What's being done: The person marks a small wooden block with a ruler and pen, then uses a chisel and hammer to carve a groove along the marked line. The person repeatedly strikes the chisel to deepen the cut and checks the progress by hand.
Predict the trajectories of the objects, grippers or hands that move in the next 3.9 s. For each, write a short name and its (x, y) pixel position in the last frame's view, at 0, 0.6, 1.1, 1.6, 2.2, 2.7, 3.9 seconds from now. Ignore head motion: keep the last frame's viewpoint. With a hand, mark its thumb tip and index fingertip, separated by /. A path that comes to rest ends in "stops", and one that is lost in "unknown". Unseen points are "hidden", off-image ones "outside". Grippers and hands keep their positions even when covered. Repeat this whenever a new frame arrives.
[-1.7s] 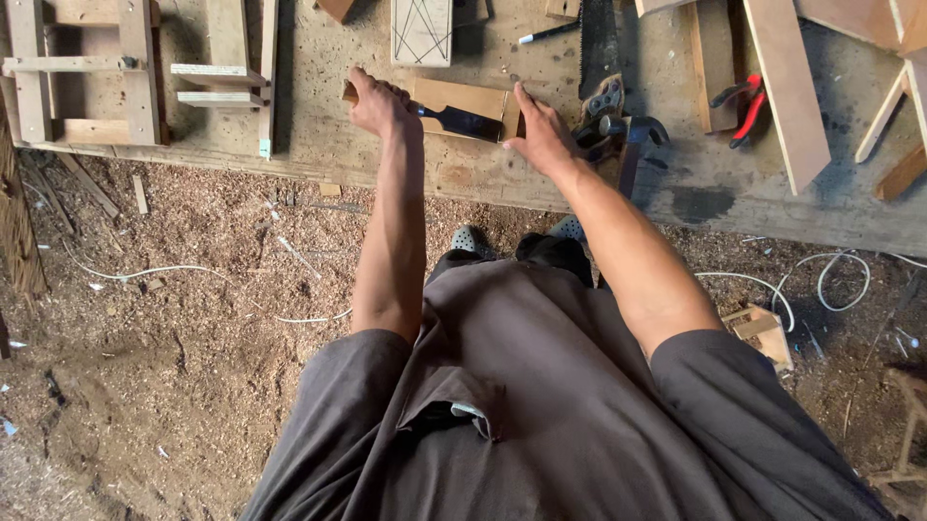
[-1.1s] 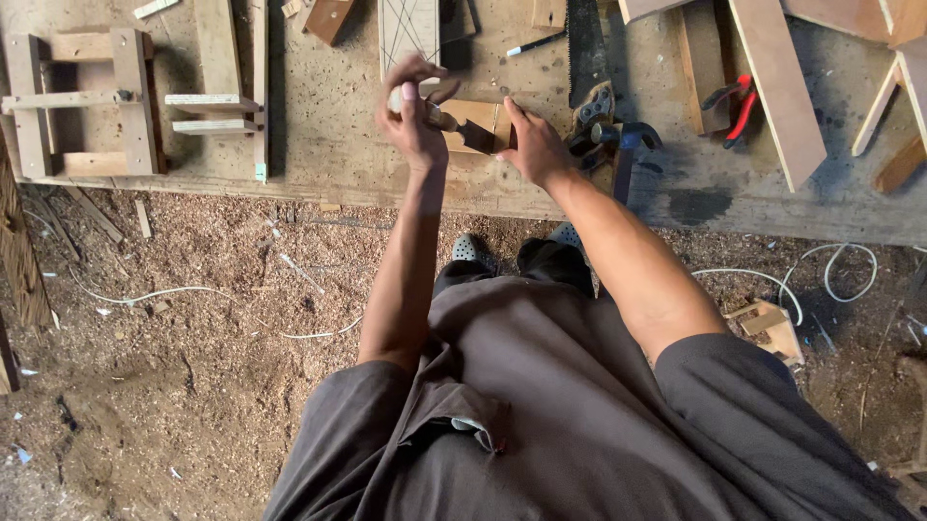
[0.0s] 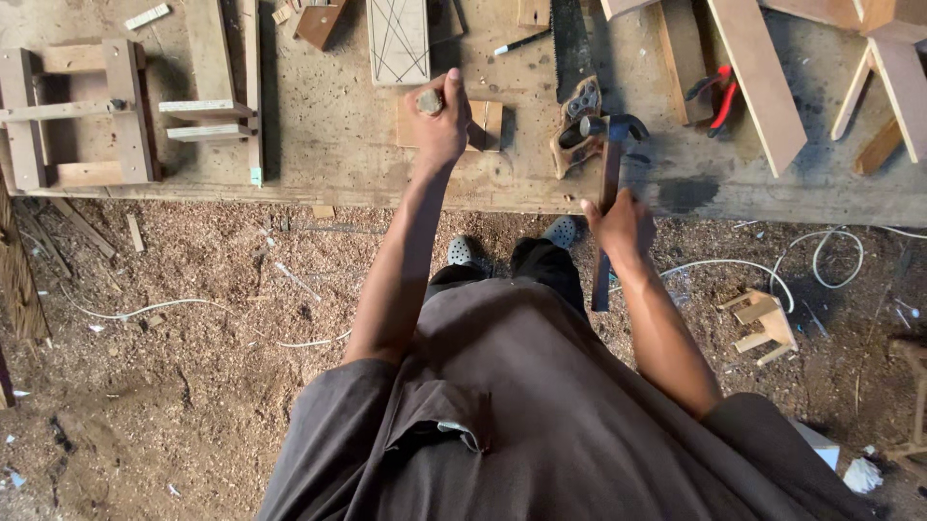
wood-handled chisel: (452, 119) (475, 103) (489, 96) (479, 94) (481, 89) (473, 90) (417, 143)
claw hammer: (608, 200) (616, 195) (678, 127) (638, 114) (651, 117) (613, 135) (644, 191)
left hand: (455, 72)/(459, 111) (505, 66)/(501, 105) (520, 67)/(505, 103) (509, 66)/(502, 98) (510, 65)/(506, 95) (501, 65)/(497, 97) (330, 134)/(356, 154)
right hand: (586, 204)/(616, 201) (606, 169)/(606, 183) (642, 112)/(671, 114) (616, 99)/(646, 103) (632, 93)/(663, 101) (600, 127)/(624, 128) (633, 196)/(639, 214)

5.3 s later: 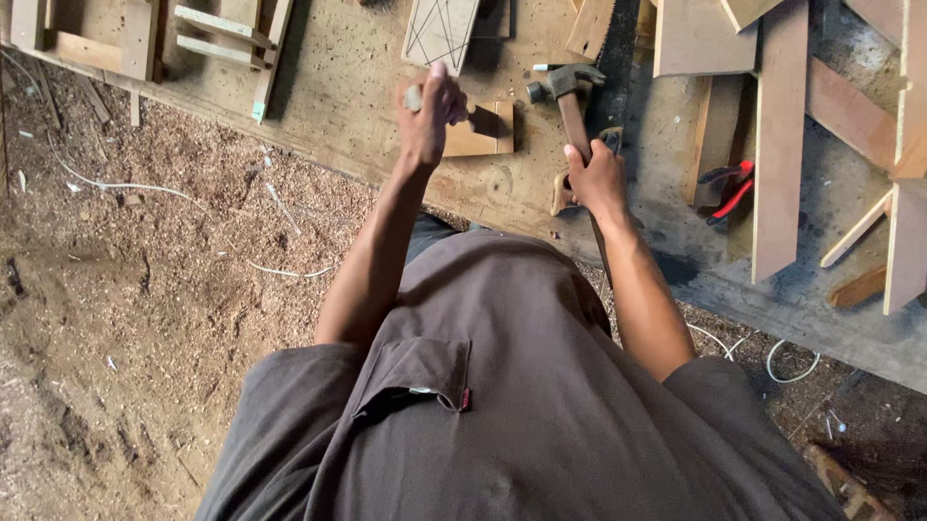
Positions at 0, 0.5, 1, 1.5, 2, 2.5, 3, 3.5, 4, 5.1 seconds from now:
wood-handled chisel: (455, 111) (436, 119) (435, 118) (443, 117) (494, 103) (513, 91) (514, 95) (513, 94) (521, 92) (426, 109)
claw hammer: (584, 155) (585, 160) (586, 158) (585, 159) (652, 112) (667, 177) (684, 170) (680, 176) (663, 180) (596, 181)
left hand: (435, 67)/(438, 108) (389, 84)/(398, 116) (379, 86)/(389, 115) (411, 77)/(414, 110) (528, 73)/(514, 112) (544, 91)/(532, 76) (548, 82)/(533, 105) (553, 85)/(539, 104) (550, 90)/(542, 85) (353, 68)/(378, 91)
right hand: (566, 147)/(580, 163) (570, 150)/(585, 162) (570, 149)/(582, 161) (571, 151)/(586, 163) (635, 107)/(641, 108) (632, 162)/(656, 144) (645, 159)/(673, 146) (634, 159)/(663, 148) (610, 167)/(641, 162) (584, 173)/(591, 194)

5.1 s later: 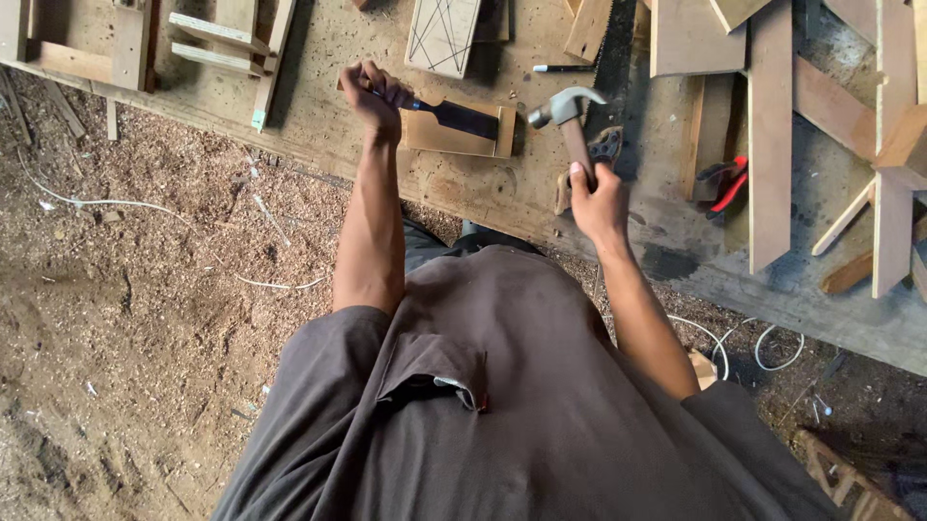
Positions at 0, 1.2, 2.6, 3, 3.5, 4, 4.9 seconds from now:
wood-handled chisel: (420, 106) (460, 108) (435, 105) (440, 94) (462, 63) (468, 57) (515, 56)
claw hammer: (585, 174) (567, 176) (559, 189) (566, 187) (563, 187) (562, 188) (674, 68)
small wooden block with groove: (458, 127) (471, 135) (464, 105) (470, 106) (461, 108) stops
left hand: (350, 64)/(374, 88) (447, 64)/(443, 101) (375, 76)/(391, 101) (391, 55)/(398, 81) outside/(439, 28) outside/(458, 17) (548, 32)/(526, 72)
right hand: (574, 166)/(581, 187) (554, 169)/(562, 169) (543, 180)/(556, 186) (548, 177)/(559, 184) (548, 178)/(558, 182) (547, 181)/(558, 188) (666, 79)/(669, 103)

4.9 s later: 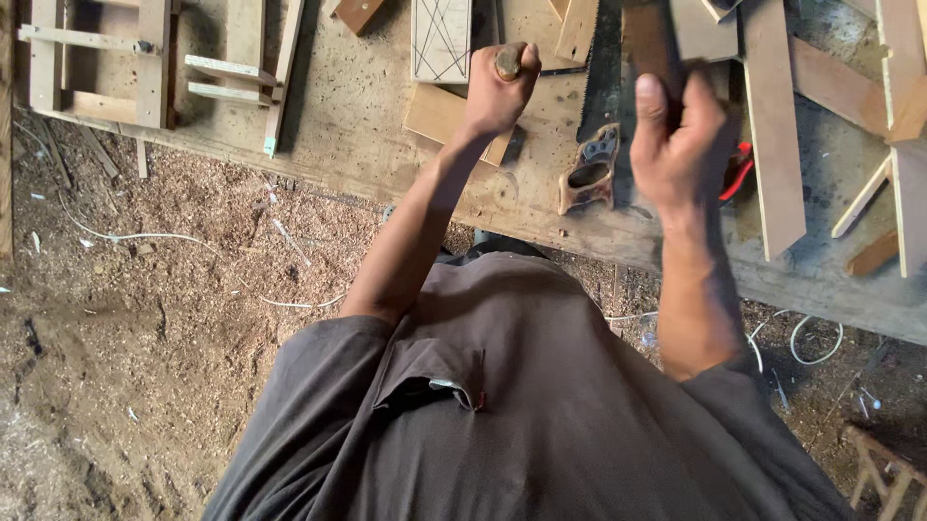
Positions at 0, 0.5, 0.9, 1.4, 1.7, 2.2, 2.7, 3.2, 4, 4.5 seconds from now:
wood-handled chisel: (505, 69) (507, 70) (515, 72) (503, 71) (474, 77) (445, 93) (425, 124) (430, 152) (444, 172) (487, 146)
claw hammer: (659, 72) (652, 92) (661, 121) (599, 140) (585, 184) (560, 210) (562, 214) (567, 214) (563, 216) (624, 182)
small wooden block with groove: (455, 123) (455, 123) (455, 123) (455, 123) (455, 123) (467, 136) (461, 150) (469, 168) (469, 169) (462, 163)
left hand: (536, 44)/(517, 85) (540, 43)/(519, 78) (543, 49)/(528, 83) (526, 64)/(523, 77) (477, 23)/(476, 56) (404, 28)/(411, 65) (347, 86)/(375, 113) (377, 126)/(393, 154) (398, 158)/(410, 177) (518, 120)/(511, 148)
right hand: (650, 85)/(658, 107) (622, 84)/(653, 100) (612, 92)/(648, 100) (580, 142)/(598, 157) (571, 180)/(582, 185) (550, 208)/(564, 195) (548, 210)/(564, 193) (554, 210)/(568, 194) (551, 212)/(566, 196) (610, 182)/(618, 193)

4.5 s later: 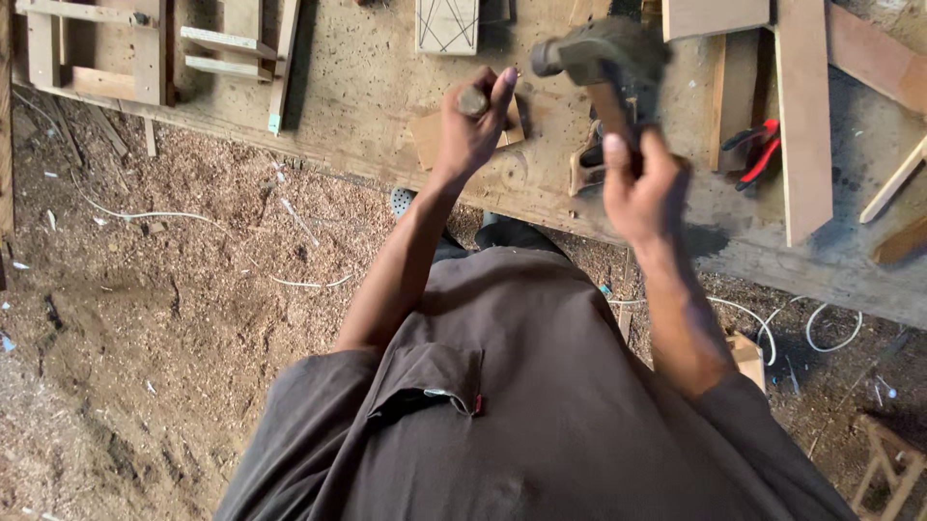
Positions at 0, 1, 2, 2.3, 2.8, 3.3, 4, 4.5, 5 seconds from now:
wood-handled chisel: (481, 107) (509, 82) (431, 123) (425, 133) (439, 136) (443, 153) (479, 164) (512, 127) (524, 109)
claw hammer: (626, 140) (693, 130) (577, 173) (574, 181) (571, 187) (568, 194) (572, 194) (646, 133) (710, 162)
left hand: (512, 76)/(507, 108) (541, 60)/(528, 73) (377, 106)/(395, 128) (368, 122)/(388, 129) (378, 122)/(401, 148) (400, 127)/(423, 156) (481, 153)/(487, 167) (534, 136)/(519, 135) (542, 131)/(528, 128)
right hand: (611, 140)/(621, 153) (644, 135)/(673, 141) (563, 170)/(581, 175) (557, 176)/(578, 169) (556, 186)/(576, 175) (555, 192)/(575, 175) (560, 192)/(576, 180) (628, 128)/(642, 153) (671, 156)/(694, 175)

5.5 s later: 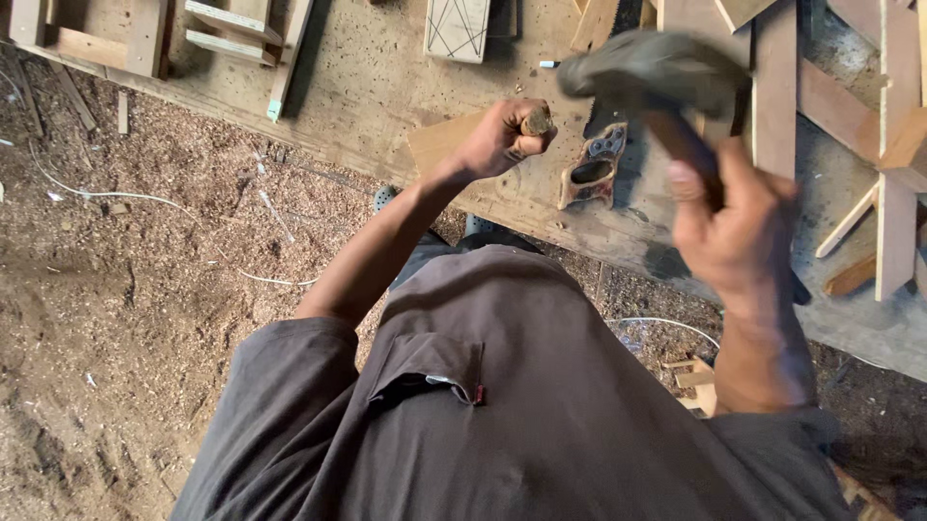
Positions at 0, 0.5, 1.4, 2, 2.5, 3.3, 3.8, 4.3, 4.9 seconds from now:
wood-handled chisel: (530, 126) (526, 127) (448, 158) (423, 140) (421, 144) (548, 199) (531, 197) (523, 166) (507, 156)
claw hammer: (710, 177) (728, 178) (575, 184) (567, 188) (572, 198) (569, 175) stops
small wooden block with groove: (458, 143) (458, 143) (458, 143) (464, 146) (461, 146) (457, 148) (468, 135) stops
left hand: (552, 139)/(539, 142) (551, 145)/(526, 141) (414, 143)/(423, 164) (363, 115)/(379, 134) (365, 117)/(381, 125) (544, 221)/(550, 199) (478, 163)/(440, 116) (485, 168)/(468, 137) (494, 175)/(474, 143)
right hand: (674, 169)/(696, 181) (688, 166)/(708, 177) (560, 174)/(574, 179) (553, 182)/(564, 182) (559, 188)/(568, 203) (553, 186)/(542, 193) (536, 218)/(536, 196) (525, 188)/(522, 161) (512, 171)/(505, 146)

